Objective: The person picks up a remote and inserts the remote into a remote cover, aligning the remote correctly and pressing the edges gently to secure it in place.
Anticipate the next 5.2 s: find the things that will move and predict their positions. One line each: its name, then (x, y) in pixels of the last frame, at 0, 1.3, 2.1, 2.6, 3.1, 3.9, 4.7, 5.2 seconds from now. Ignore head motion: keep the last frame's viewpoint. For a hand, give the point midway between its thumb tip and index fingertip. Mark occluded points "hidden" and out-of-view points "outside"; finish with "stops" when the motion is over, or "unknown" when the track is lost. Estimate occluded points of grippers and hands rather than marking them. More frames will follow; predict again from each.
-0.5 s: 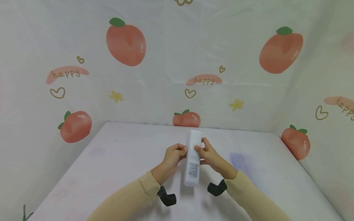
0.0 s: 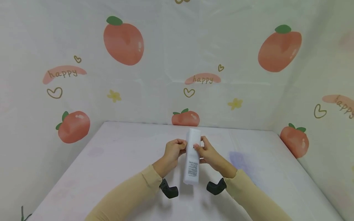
clear plastic remote cover: (192, 161) (191, 158) (186, 158) (187, 160) (187, 161) (189, 160) (190, 157) (191, 154)
right hand: (193, 143) (197, 140) (193, 153) (195, 155) (194, 153) (196, 146) (193, 143) (194, 141)

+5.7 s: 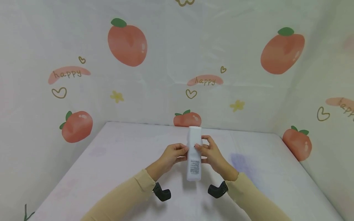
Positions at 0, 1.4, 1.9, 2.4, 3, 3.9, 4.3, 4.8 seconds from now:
white remote control: (194, 154) (192, 158) (192, 154) (191, 159) (190, 160) stops
clear plastic remote cover: (194, 158) (191, 161) (192, 157) (191, 162) (190, 163) stops
left hand: (187, 150) (184, 145) (183, 139) (188, 142) (187, 144) (187, 145) (186, 145) (186, 148)
right hand: (195, 142) (192, 146) (193, 142) (190, 148) (195, 144) (194, 146) (194, 149) (196, 153)

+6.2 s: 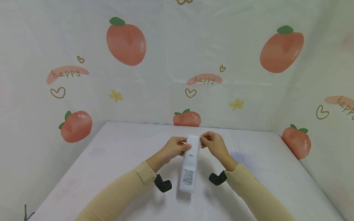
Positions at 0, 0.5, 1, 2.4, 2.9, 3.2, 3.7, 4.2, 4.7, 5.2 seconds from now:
left hand: (190, 145) (189, 148) (187, 147) (187, 142) (185, 142) (186, 143) (186, 144) (182, 142) (182, 138) (185, 138)
right hand: (198, 139) (197, 137) (194, 138) (194, 137) (192, 139) (192, 140) (192, 138) (192, 141) (191, 144) (192, 139)

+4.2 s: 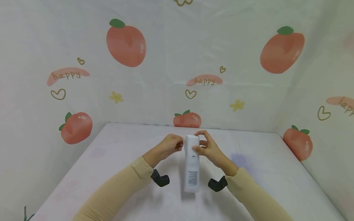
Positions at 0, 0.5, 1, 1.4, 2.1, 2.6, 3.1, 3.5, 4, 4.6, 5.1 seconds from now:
white remote control: (192, 163) (192, 165) (193, 163) (195, 162) (196, 164) (192, 163) (192, 164) (192, 156) (193, 145) (192, 147) (190, 159)
clear plastic remote cover: (191, 164) (191, 166) (193, 163) (195, 163) (196, 164) (192, 163) (192, 164) (192, 156) (193, 145) (192, 148) (190, 160)
left hand: (182, 143) (182, 140) (185, 139) (186, 140) (188, 146) (188, 140) (190, 142) (187, 137) (187, 141) (187, 145) (186, 155)
right hand: (192, 142) (191, 145) (192, 140) (194, 140) (196, 143) (193, 143) (194, 142) (193, 151) (194, 148) (196, 145) (194, 155)

